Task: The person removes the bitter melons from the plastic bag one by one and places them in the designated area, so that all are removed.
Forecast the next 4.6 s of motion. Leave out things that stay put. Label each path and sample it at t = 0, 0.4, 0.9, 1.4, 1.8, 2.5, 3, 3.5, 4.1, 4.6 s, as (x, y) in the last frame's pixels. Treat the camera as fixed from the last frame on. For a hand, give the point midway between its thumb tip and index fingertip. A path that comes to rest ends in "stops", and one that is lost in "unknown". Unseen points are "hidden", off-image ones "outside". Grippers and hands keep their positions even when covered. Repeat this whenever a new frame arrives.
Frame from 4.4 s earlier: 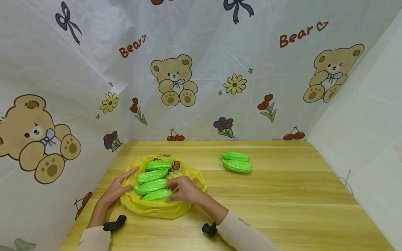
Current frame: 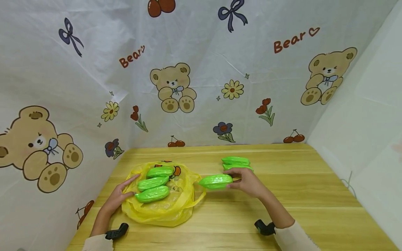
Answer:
green bitter melon: (217, 181) (224, 179) (233, 180) (240, 180) (242, 180) (243, 180) (242, 179) (243, 178) (242, 179) (239, 179)
right hand: (227, 181) (235, 179) (244, 180) (250, 180) (252, 181) (253, 180) (252, 179) (253, 179) (253, 179) (255, 174)

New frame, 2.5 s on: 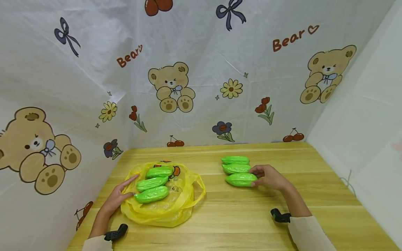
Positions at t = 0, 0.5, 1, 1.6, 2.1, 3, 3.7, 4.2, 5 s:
right hand: (252, 179) (252, 179) (253, 179) (253, 179) (255, 173) (245, 167) (223, 176) (201, 180) (172, 188)

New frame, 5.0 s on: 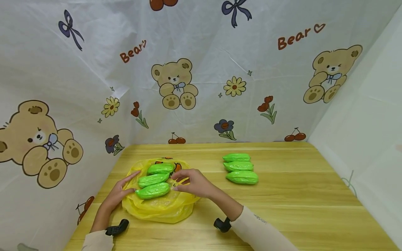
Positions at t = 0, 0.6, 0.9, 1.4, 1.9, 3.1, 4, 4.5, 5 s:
green bitter melon: (153, 191) (153, 191) (152, 191) (152, 191) (151, 192) (154, 189) (174, 181) (186, 176) (196, 171)
right hand: (174, 185) (165, 188) (163, 189) (164, 190) (163, 190) (164, 189) (186, 180) (199, 176) (209, 169)

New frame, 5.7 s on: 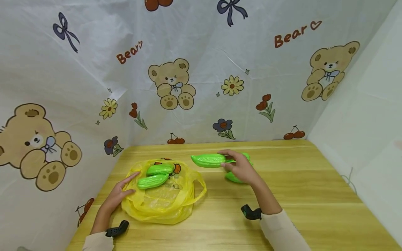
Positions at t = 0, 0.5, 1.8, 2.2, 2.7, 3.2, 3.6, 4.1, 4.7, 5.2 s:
green bitter melon: (209, 160) (217, 157) (256, 149) (262, 150) (269, 152) (271, 157) (272, 162) (271, 164) stops
right hand: (222, 160) (231, 155) (269, 147) (276, 148) (283, 151) (285, 157) (285, 160) stops

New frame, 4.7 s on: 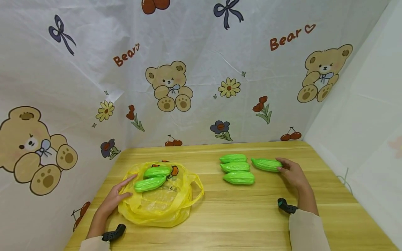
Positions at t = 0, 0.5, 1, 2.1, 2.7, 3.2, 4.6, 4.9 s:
right hand: (280, 163) (280, 163) (285, 154) (253, 146) (235, 150) (222, 156) (181, 172) (174, 174)

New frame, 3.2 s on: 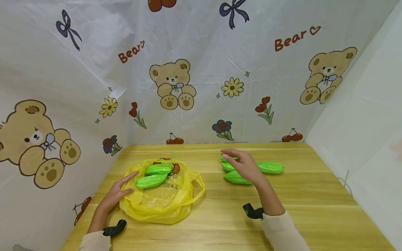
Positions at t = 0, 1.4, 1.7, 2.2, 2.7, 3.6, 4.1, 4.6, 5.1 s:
right hand: (224, 155) (183, 170) (176, 172) (165, 177) (163, 179) (161, 183) stops

